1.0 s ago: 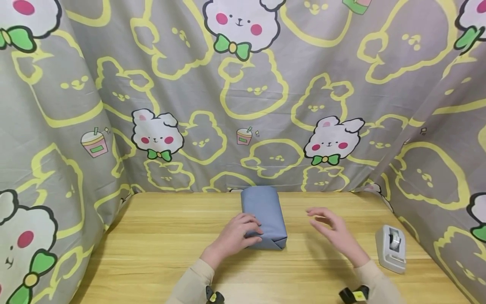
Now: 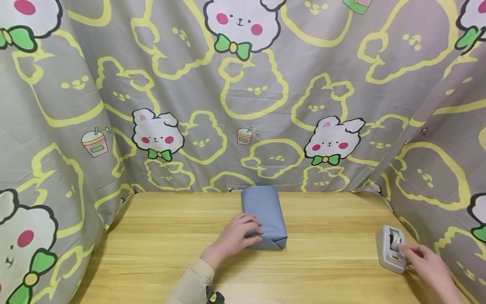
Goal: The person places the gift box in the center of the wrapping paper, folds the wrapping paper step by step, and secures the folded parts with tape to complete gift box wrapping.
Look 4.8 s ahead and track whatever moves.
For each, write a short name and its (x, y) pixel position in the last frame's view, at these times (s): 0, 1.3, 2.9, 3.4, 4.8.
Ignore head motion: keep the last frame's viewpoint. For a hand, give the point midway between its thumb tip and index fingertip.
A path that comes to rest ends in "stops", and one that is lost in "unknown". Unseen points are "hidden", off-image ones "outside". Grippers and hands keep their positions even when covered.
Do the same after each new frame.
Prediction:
gray tape dispenser: (392, 249) (391, 248) hidden (390, 249) (384, 241)
right hand: (408, 248) (396, 257) unknown

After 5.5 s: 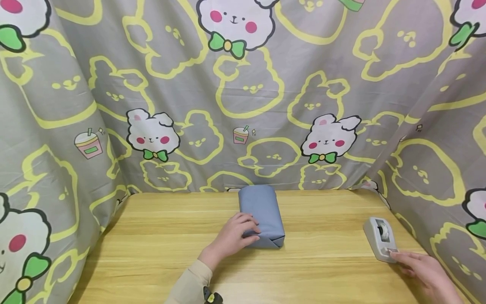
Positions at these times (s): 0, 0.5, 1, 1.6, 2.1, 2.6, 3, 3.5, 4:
piece of clear tape: hidden (390, 253) (398, 256) (306, 238) (267, 228) (259, 233) stops
right hand: (393, 259) (395, 261) (400, 259) (310, 242) (270, 225) (263, 226) stops

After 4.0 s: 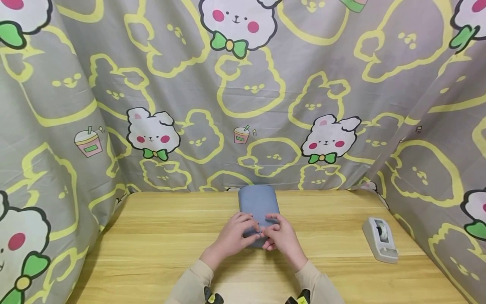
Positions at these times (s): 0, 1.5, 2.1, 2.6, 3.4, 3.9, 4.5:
left hand: (260, 237) (259, 238) (258, 239) (258, 238) (259, 238) (251, 216) (243, 217)
right hand: (264, 224) (262, 226) (262, 224) (268, 227) (263, 230) (278, 214) (280, 218)

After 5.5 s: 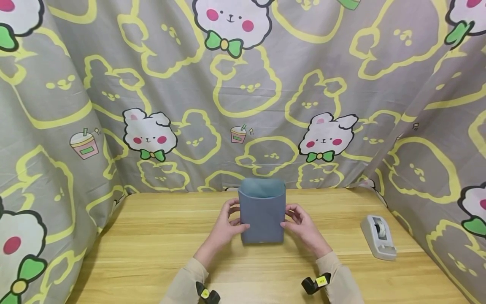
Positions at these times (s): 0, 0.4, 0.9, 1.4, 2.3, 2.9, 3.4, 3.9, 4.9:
left hand: (245, 213) (245, 214) (246, 217) (249, 217) (250, 217) (248, 206) (255, 207) (252, 207) (247, 204)
right hand: (283, 219) (284, 218) (284, 215) (281, 217) (282, 216) (280, 207) (276, 205) stops

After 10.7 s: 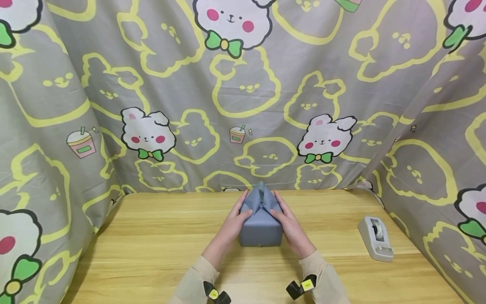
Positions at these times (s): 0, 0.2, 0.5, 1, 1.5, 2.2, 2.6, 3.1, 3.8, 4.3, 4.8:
left hand: (249, 201) (248, 200) (247, 199) (254, 202) (256, 204) (257, 206) (257, 205) (256, 205) (257, 206) stops

